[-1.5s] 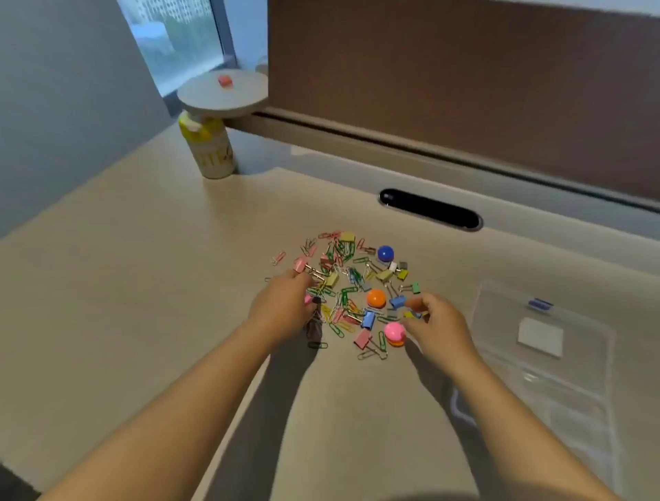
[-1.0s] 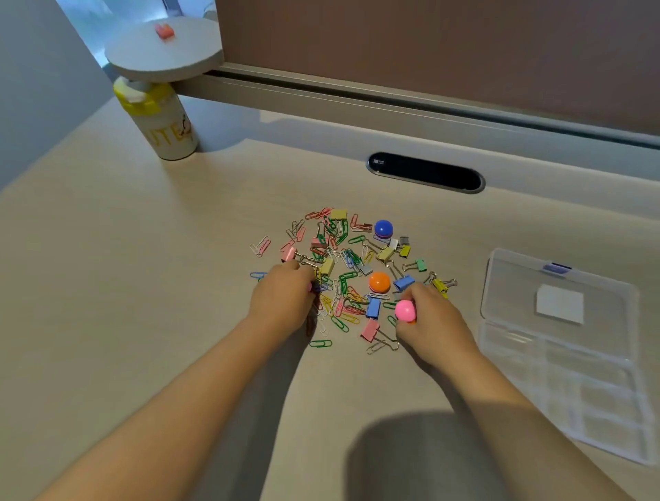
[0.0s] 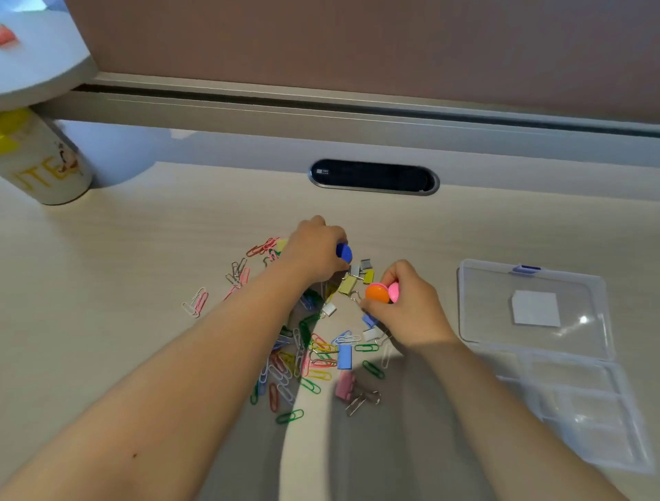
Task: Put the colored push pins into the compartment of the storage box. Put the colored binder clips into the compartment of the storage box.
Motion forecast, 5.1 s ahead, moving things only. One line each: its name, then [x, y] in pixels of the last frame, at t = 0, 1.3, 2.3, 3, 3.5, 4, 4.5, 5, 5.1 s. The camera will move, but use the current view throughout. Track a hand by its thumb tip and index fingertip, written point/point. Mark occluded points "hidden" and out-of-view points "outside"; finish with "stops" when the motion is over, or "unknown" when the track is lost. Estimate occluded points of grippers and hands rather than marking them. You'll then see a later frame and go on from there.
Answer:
pink round push pin: [394, 292] [506, 332] [616, 375] [620, 366] [592, 373] [603, 376] stops
orange round push pin: [377, 293] [483, 328] [591, 368] [577, 371] stops
blue round push pin: [344, 253] [391, 299] [556, 369] [549, 373] stops
pink round push pin: hidden [382, 298] [549, 365] stops
pink round push pin: hidden hidden hidden [544, 352] [581, 383] [560, 402] [554, 403] stops
left hand: [349, 255]/[344, 232] [397, 309]/[381, 277] [556, 375]/[554, 344] [565, 361]/[546, 328] [603, 403]/[587, 368] [570, 404]/[566, 378] [498, 344]/[491, 320] [350, 377]/[330, 357] [361, 383]/[336, 359]
right hand: [357, 294]/[382, 287] [463, 327]/[482, 310] [587, 371]/[577, 352] [626, 381]/[602, 350] [612, 370]/[605, 337] [603, 377]/[589, 346] [559, 360]/[540, 338] [383, 338]/[371, 314] [369, 335]/[361, 310]

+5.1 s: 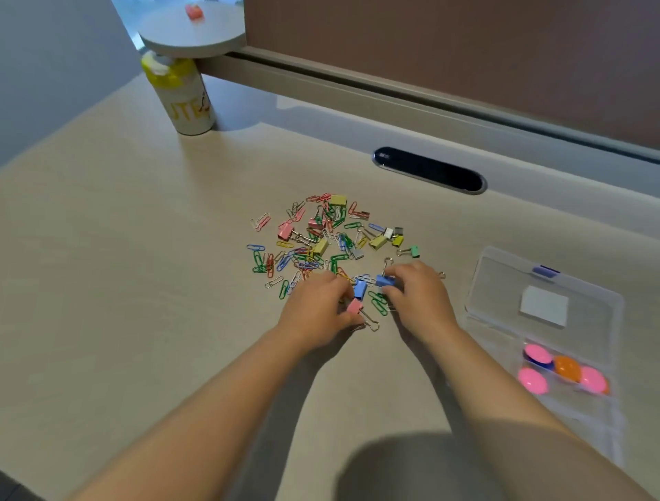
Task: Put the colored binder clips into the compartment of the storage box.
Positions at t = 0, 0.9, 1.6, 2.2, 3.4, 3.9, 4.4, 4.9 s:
large blue binder clip: [360, 289] [360, 289] [360, 289] [365, 278] hidden [391, 226] [414, 236] [441, 247]
large pink binder clip: [355, 307] [337, 272] [317, 281] hidden hidden hidden hidden hidden
large yellow binder clip: [377, 242] [377, 242] [377, 242] hidden [361, 242] [364, 223] [378, 213] [379, 218]
large yellow binder clip: [338, 200] [338, 200] [338, 200] [338, 200] [338, 200] [338, 200] [342, 205] [347, 211]
left hand: [365, 309]/[351, 290] [344, 275]/[341, 275] [326, 272]/[320, 283] [320, 241]/[325, 237] [333, 257]/[330, 236] [329, 201]/[321, 207] [347, 194]/[340, 179] [352, 188]/[338, 193]
right hand: [383, 278]/[383, 262] [386, 275]/[382, 262] [377, 284]/[372, 287] [349, 279]/[364, 270] [361, 236]/[375, 233] [367, 216]/[370, 218] [380, 205]/[379, 204] [380, 209]/[382, 209]

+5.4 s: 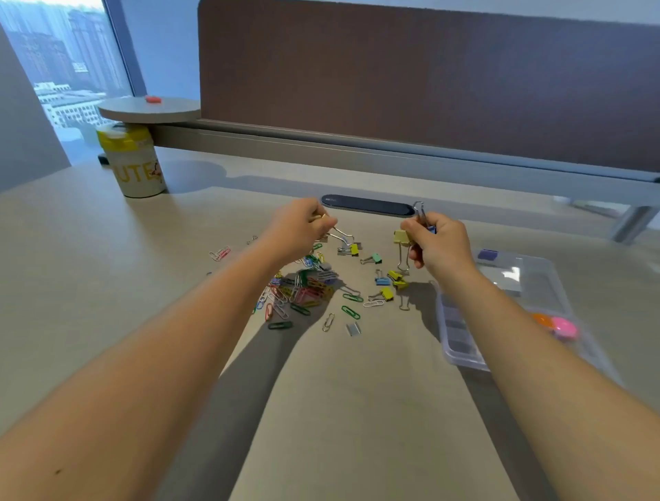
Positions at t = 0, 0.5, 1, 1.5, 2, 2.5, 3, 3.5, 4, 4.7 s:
large blue binder clip: [431, 229] [623, 304] [607, 334] [610, 328] [591, 346] [634, 347] [621, 354] [608, 362] [595, 369] [595, 369]
large yellow binder clip: [401, 237] [574, 309] [584, 361] [560, 363] stops
large yellow binder clip: [318, 218] [403, 254] [498, 294] [520, 308] [509, 306] hidden hidden hidden [508, 330] [507, 332]
left hand: [335, 215]/[329, 222] [492, 280]/[475, 283] [520, 301]/[504, 299] [538, 314]/[514, 310] [524, 310]/[500, 309] [539, 319]/[523, 320] [557, 307]/[528, 331] [537, 309]/[528, 318] [534, 315]/[517, 313] [520, 312]/[528, 322]
right hand: [405, 217]/[401, 220] [574, 299]/[574, 298] [562, 348]/[579, 352] [582, 326]/[570, 331] [566, 351]/[558, 347] [593, 345]/[603, 351] [598, 351]/[583, 343] [574, 348]/[572, 350] [583, 342]/[574, 339] [579, 348]/[559, 338]

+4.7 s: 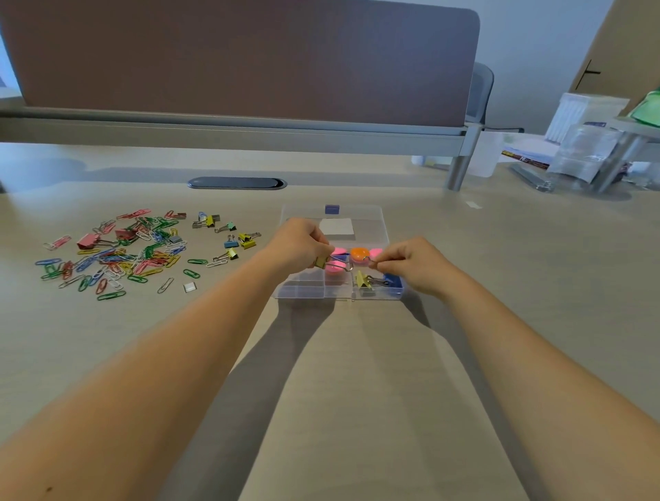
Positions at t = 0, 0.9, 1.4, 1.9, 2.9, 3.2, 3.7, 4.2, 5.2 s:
large pink binder clip: hidden hidden [291, 260] [296, 281] stops
large yellow binder clip: [321, 262] [285, 282] stops
small yellow binder clip: [232, 254] [232, 254] [232, 254] [232, 254] [232, 254] [232, 254] [232, 254] [232, 254] [249, 226]
small yellow binder clips: [246, 240] [246, 240] hidden hidden hidden [248, 226] [270, 211] [265, 216] [253, 225]
left hand: [333, 245]/[330, 249] [286, 239]/[297, 248] [298, 251]/[296, 248] [280, 238]/[271, 240] [209, 223]/[222, 218] [185, 195]/[198, 196] [233, 222]/[234, 216] [203, 199]/[193, 204] [239, 234]/[225, 226]
right hand: [376, 265]/[369, 262] [349, 242]/[347, 245] [342, 241]/[340, 246] [330, 244]/[326, 250] [246, 234]/[242, 234] [247, 221]/[242, 216] [273, 215]/[257, 203] [248, 197]/[250, 214] [243, 213]/[250, 228]

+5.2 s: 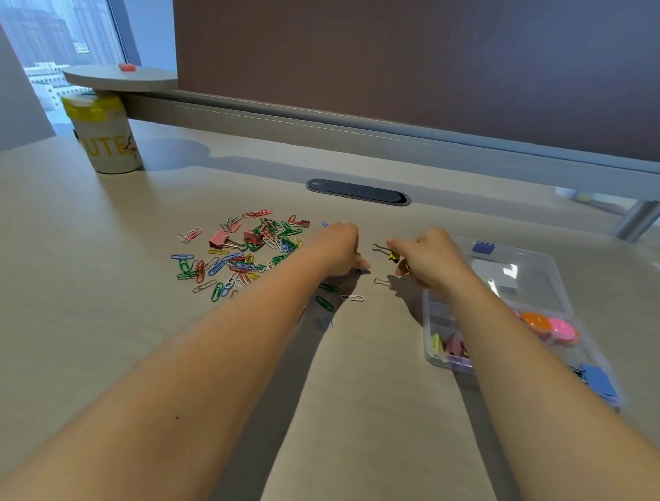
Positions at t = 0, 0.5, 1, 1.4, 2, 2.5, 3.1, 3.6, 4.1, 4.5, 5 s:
small yellow binder clips: [396, 256] hidden hidden hidden [581, 323] [572, 331] [577, 351] stops
small blue binder clip: hidden hidden hidden hidden [513, 275] [533, 299] [552, 329] hidden hidden hidden hidden
left hand: [369, 259]/[351, 245] [269, 216]/[264, 216] [247, 250]/[243, 268] [414, 270]/[424, 278] [510, 285]/[519, 276] [530, 306]/[537, 290] [552, 331]/[557, 316] [548, 322]/[556, 296] [548, 315]/[553, 283] [551, 325]/[550, 318] [514, 291]/[505, 285]
right hand: [387, 240]/[396, 262] [371, 250]/[357, 251] [378, 252]/[378, 271] [575, 294]/[566, 298] [543, 327]/[529, 313] [549, 344]/[535, 315] [594, 315]/[580, 302] [595, 327]/[589, 315] [604, 327]/[596, 323] [577, 339]/[563, 336] [567, 319]/[565, 317]

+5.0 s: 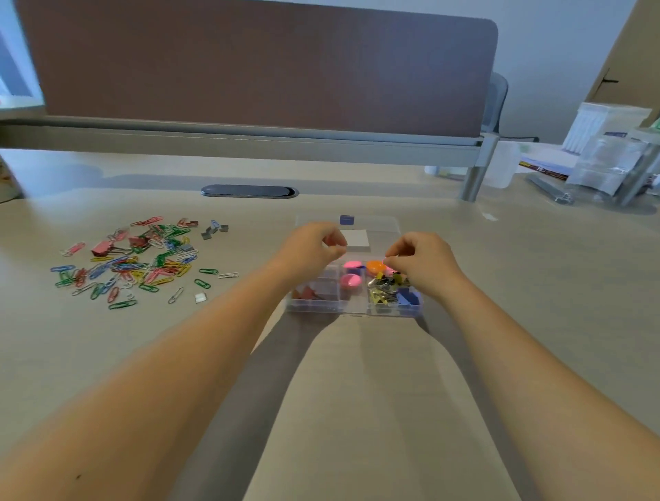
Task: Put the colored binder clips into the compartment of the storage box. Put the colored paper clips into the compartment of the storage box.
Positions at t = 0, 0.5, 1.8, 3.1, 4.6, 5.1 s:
left hand: [345, 244]/[345, 242] [115, 259]/[122, 253] [84, 236]/[93, 228] [100, 221]/[112, 231] [141, 246]/[121, 246] [168, 210]/[164, 219]
right hand: [386, 258]/[382, 256] [193, 261]/[194, 259] [125, 230]/[121, 225] [169, 220]/[160, 208] [208, 253]/[199, 257] [182, 243]/[187, 244]

